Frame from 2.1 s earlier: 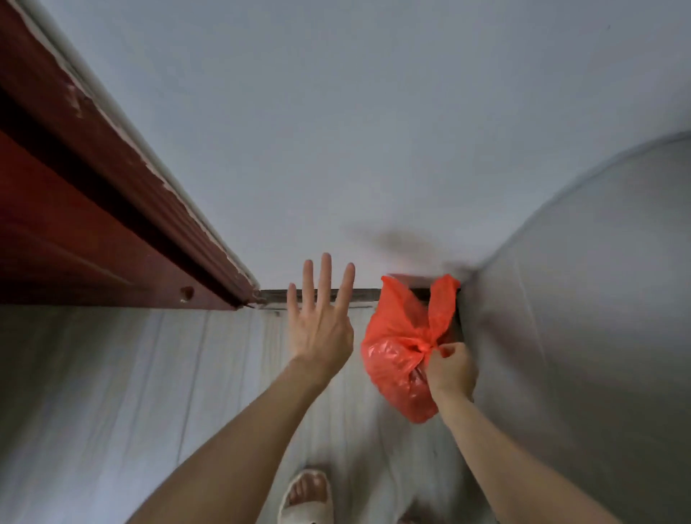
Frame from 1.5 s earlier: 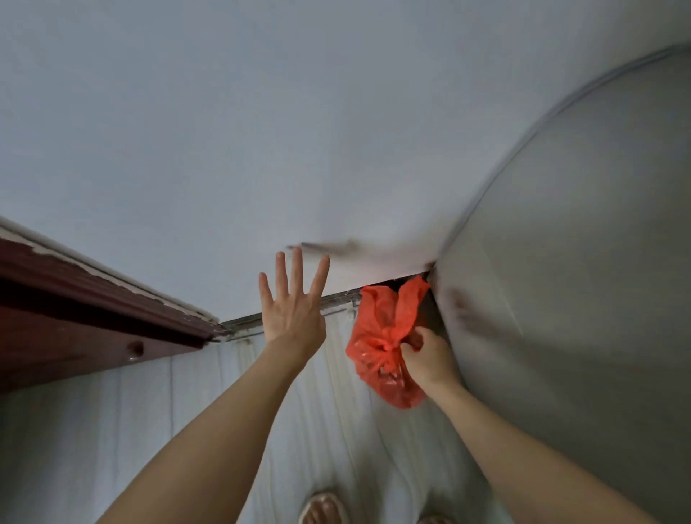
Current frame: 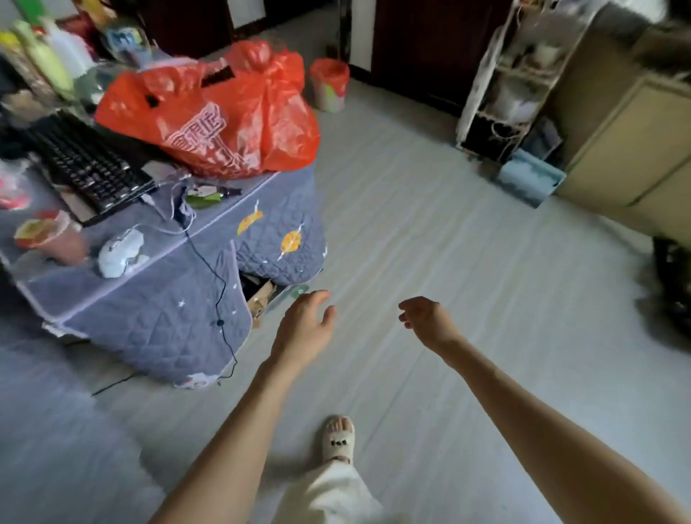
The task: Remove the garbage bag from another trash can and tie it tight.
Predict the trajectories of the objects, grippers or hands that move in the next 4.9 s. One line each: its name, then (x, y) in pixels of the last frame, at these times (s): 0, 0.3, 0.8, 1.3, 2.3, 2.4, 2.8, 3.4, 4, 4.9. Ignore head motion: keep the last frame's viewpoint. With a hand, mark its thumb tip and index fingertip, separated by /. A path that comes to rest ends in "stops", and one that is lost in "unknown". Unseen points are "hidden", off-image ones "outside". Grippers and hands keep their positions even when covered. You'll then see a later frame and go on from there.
red plastic garbage bag with loop handles: (329, 71) (329, 71) (329, 71) (329, 71) (329, 71) (329, 71) (329, 71) (326, 87) stops
left hand: (330, 306)/(326, 294) (374, 167)/(372, 163) (381, 32)/(379, 32) outside outside outside (321, 7)/(324, 11) (340, 64)/(342, 67) (332, 61)/(335, 60) (317, 69)/(321, 67)
right hand: (410, 315)/(396, 310) (431, 190)/(420, 190) (417, 55)/(409, 58) outside outside outside (334, 20)/(337, 24) (347, 69)/(348, 77) (342, 70)/(345, 72) (321, 82)/(329, 80)

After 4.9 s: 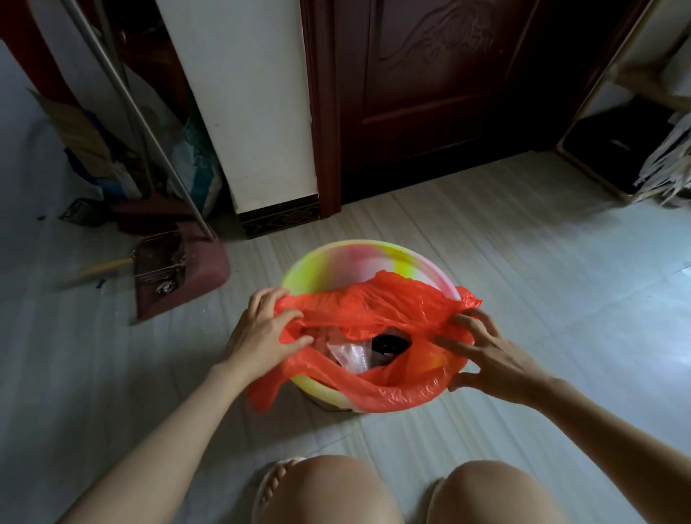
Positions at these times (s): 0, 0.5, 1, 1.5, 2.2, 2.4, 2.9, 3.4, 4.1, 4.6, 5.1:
red plastic garbage bag with loop handles: (367, 340) (338, 288) (308, 268) (301, 268) (306, 267) (311, 269) (313, 277) (296, 232) (562, 315) (673, 472) outside
left hand: (310, 337)/(301, 314) (290, 284)/(255, 266) (239, 268)/(232, 267) (267, 279)/(273, 270) (225, 267)/(222, 263) (236, 258)/(219, 244) (230, 264)/(214, 239) (211, 235)/(195, 220) (511, 162)/(524, 177) outside outside
right hand: (444, 383)/(429, 335) (383, 321)/(377, 294) (360, 272)/(359, 247) (318, 250)/(320, 243) (278, 265)/(272, 259) (276, 277)/(269, 260) (294, 270)/(290, 269) (290, 170)/(292, 177) (614, 183)/(610, 188) outside outside

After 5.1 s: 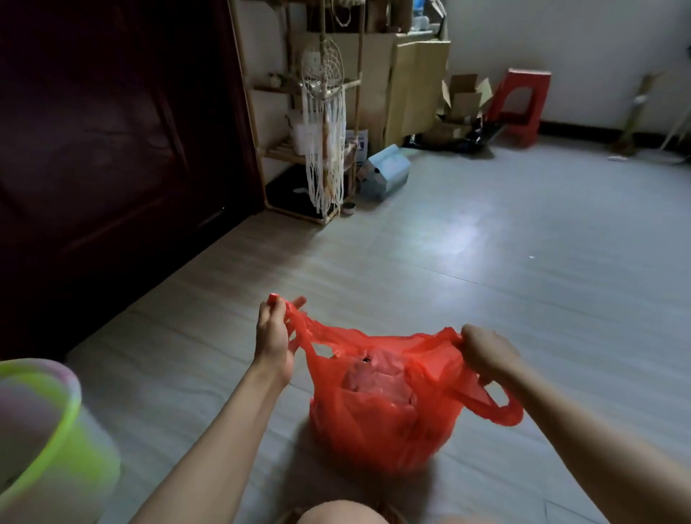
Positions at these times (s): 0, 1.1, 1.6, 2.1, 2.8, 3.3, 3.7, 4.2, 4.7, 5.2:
red plastic garbage bag with loop handles: (381, 402) (401, 396) (403, 403) (392, 409) (388, 375) (387, 385) (388, 385) (394, 403) (391, 387) (388, 390)
left hand: (278, 295)/(291, 301) (333, 267)/(340, 272) (362, 363)/(335, 302) (325, 388)/(319, 377) (363, 311)/(349, 294) (353, 308)/(362, 327) (375, 359)/(358, 320) (361, 395)/(371, 372) (349, 341)/(353, 343) (344, 357)/(346, 357)
right hand: (463, 341)/(465, 346) (500, 282)/(495, 264) (477, 351)/(520, 303) (459, 445)/(464, 384) (426, 324)/(420, 314) (433, 325)/(423, 329) (438, 337)/(432, 338) (430, 392)/(425, 368) (447, 346)/(439, 352) (400, 380)/(399, 350)

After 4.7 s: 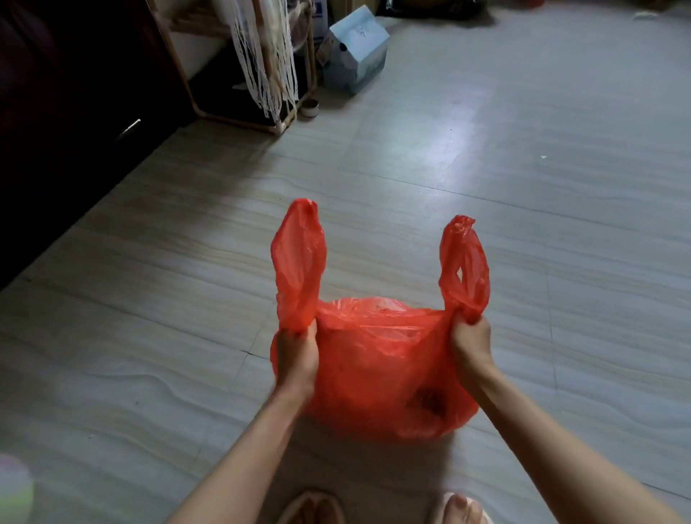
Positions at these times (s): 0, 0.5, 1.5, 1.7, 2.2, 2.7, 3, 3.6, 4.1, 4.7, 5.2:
red plastic garbage bag with loop handles: (376, 367) (372, 373) (369, 382) (370, 388) (363, 392) (361, 393) (355, 397) (353, 393) (352, 393) (350, 398) (351, 403)
left hand: (312, 312)/(318, 313) (309, 329)/(314, 324) (370, 328)/(375, 314) (356, 310)/(383, 318) (341, 311)/(334, 330) (341, 317)/(350, 319) (337, 310)/(337, 316) (340, 306)/(350, 320) (346, 299)/(357, 322) (331, 305)/(349, 347) (331, 304)/(355, 315)
right hand: (451, 301)/(440, 309) (389, 368)/(384, 318) (396, 343)/(391, 333) (388, 344)/(383, 338) (385, 337)/(372, 330) (383, 330)/(378, 326) (373, 328)/(363, 328) (376, 323)/(373, 330) (353, 338)/(343, 293) (355, 308)/(333, 318) (349, 378)/(338, 377)

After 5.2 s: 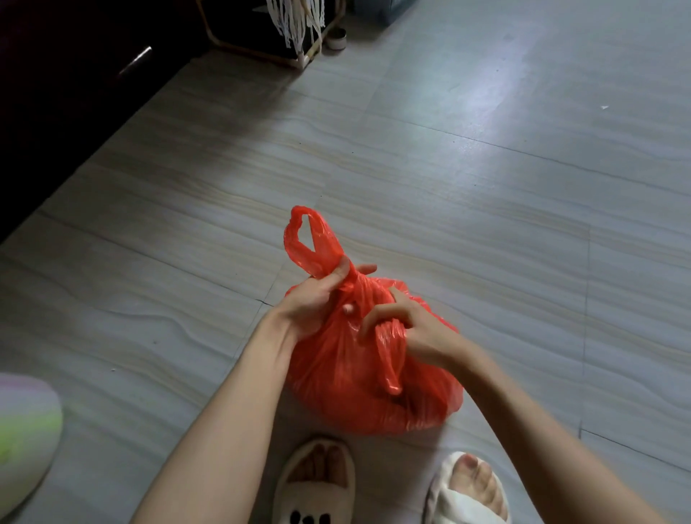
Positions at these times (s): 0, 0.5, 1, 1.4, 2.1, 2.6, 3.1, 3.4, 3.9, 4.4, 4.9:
left hand: (354, 257)/(379, 271) (369, 305)/(360, 302) (360, 293)/(354, 296) (363, 287)/(353, 291) (359, 307)/(354, 303) (361, 292)/(355, 290) (360, 302)/(346, 285) (364, 299)/(349, 286) (308, 265)/(339, 295) (276, 306)/(284, 332) (277, 297)/(312, 333)
right hand: (369, 337)/(358, 335) (375, 328)/(364, 327) (372, 295)/(362, 296) (371, 301)/(375, 312) (388, 289)/(376, 286) (374, 300)/(376, 303) (362, 315)/(369, 324) (382, 298)/(386, 296) (440, 290)/(428, 288) (470, 330)/(499, 338) (487, 305)/(503, 311)

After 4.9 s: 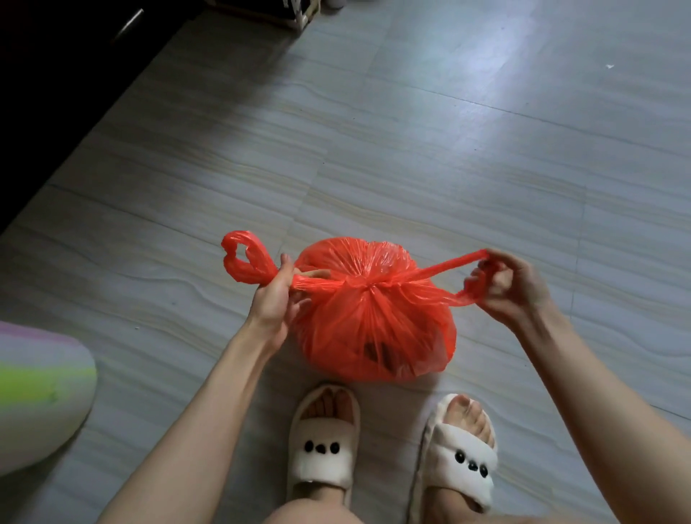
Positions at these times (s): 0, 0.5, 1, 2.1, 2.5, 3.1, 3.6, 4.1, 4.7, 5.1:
red plastic garbage bag with loop handles: (374, 311) (382, 307) (385, 302) (378, 312) (381, 309) (370, 309) (337, 294) (346, 291) stops
left hand: (287, 251)/(320, 281) (378, 265)/(376, 247) (398, 251)/(399, 218) (374, 237)/(382, 242) (372, 256)/(378, 256) (363, 283)/(387, 290) (331, 264)/(345, 248) (332, 262)/(343, 249) (341, 263)/(346, 256) (324, 275)/(333, 277)
right hand: (479, 257)/(493, 261) (452, 270)/(469, 234) (459, 250)/(456, 246) (420, 234)/(410, 236) (410, 274)/(410, 270) (407, 268)/(373, 250) (377, 279)/(372, 279) (374, 300)/(367, 302) (348, 265)/(352, 264) (354, 261)/(359, 259)

